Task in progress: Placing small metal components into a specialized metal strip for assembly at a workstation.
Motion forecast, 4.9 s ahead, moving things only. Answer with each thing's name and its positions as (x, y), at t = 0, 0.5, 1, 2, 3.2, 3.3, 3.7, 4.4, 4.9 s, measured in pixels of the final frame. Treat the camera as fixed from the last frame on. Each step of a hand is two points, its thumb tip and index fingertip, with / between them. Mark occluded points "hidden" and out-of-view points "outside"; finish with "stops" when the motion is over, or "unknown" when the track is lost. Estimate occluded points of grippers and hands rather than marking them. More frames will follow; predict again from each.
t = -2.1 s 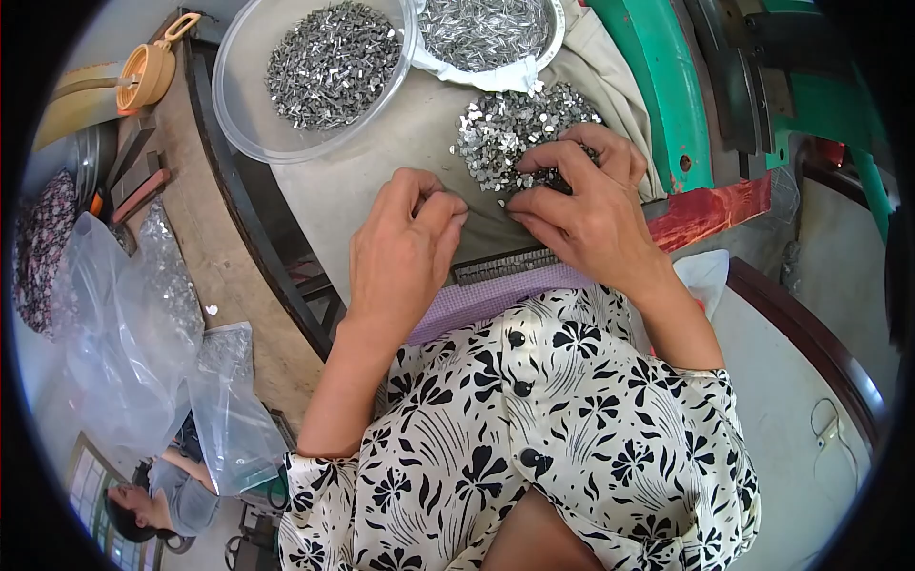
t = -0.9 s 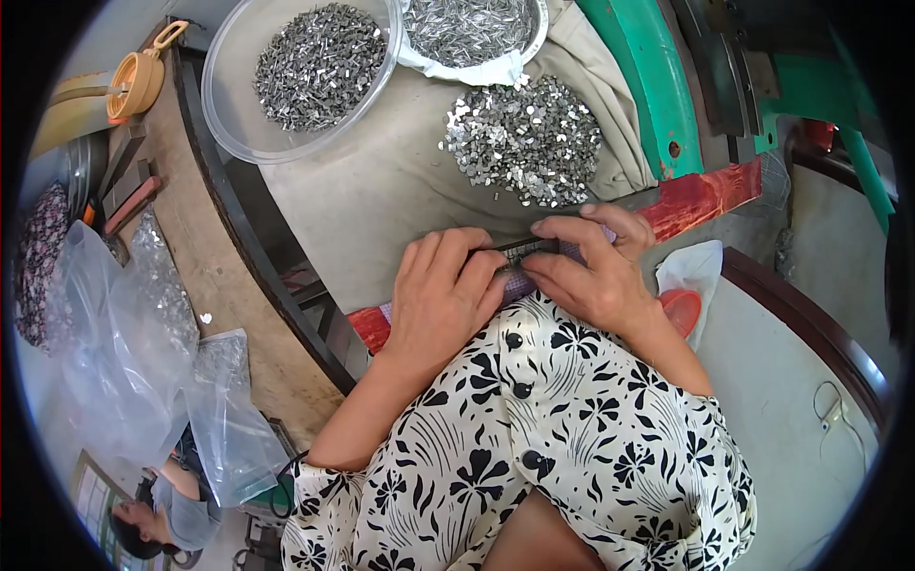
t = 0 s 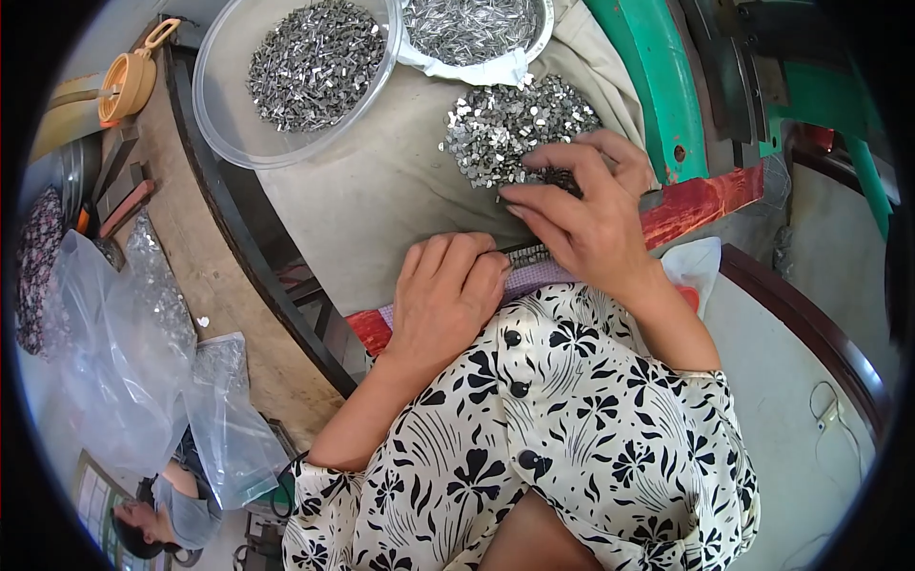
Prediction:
left hand: (497, 276)/(495, 262) (505, 280)/(500, 260) (523, 267)/(520, 253) (514, 274)/(513, 258) (512, 272)/(507, 254) (512, 275)/(508, 257) (507, 278)/(513, 266) (506, 274)/(508, 254) (504, 277)/(508, 265)
right hand: (526, 212)/(517, 199) (519, 215)/(519, 207) (558, 260)/(559, 248) (532, 218)/(537, 209) (557, 265)/(554, 251) (557, 267)/(554, 255) (572, 264)/(574, 254) (564, 260)/(565, 248) (554, 264)/(548, 250)

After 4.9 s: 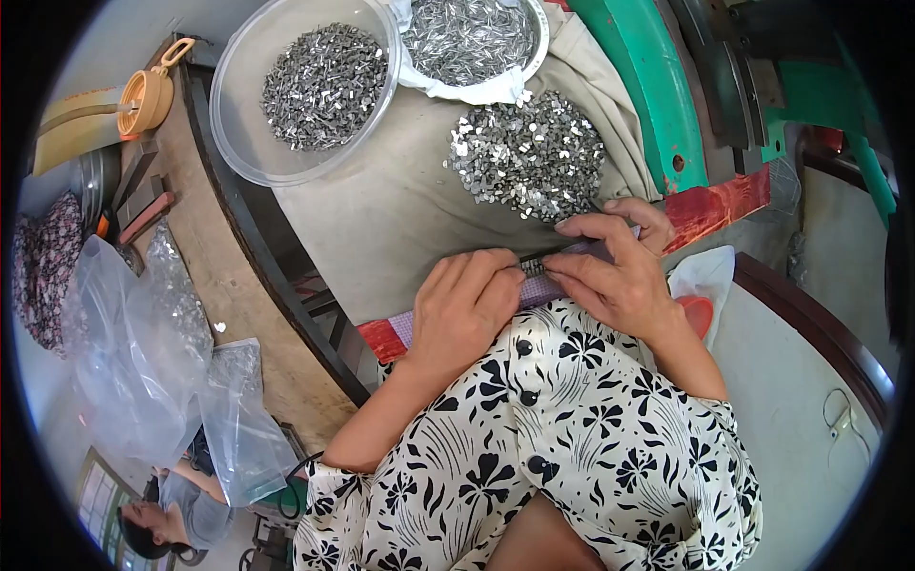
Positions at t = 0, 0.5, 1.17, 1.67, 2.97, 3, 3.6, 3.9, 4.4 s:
slotted metal strip: (526, 267) (502, 275) (502, 275) (509, 273) (500, 253) (499, 251) (507, 257) stops
pinch of thin metal pins: hidden hidden hidden hidden hidden hidden (444, 77) (443, 71) (467, 72)
left hand: (511, 289)/(515, 276) (484, 300)/(473, 271) (470, 306)/(459, 277) (463, 306)/(449, 277) (441, 285)/(439, 257) (442, 285)/(439, 256) (431, 271)/(422, 239) (476, 254)/(475, 222) (510, 175)/(510, 139)
right hand: (560, 276)/(554, 262) (545, 286)/(538, 276) (553, 280)/(553, 268) (577, 270)/(575, 257) (566, 255)/(565, 233) (570, 255)/(567, 231) (464, 84)/(454, 66) (461, 77)/(452, 63) (476, 69)/(474, 59)

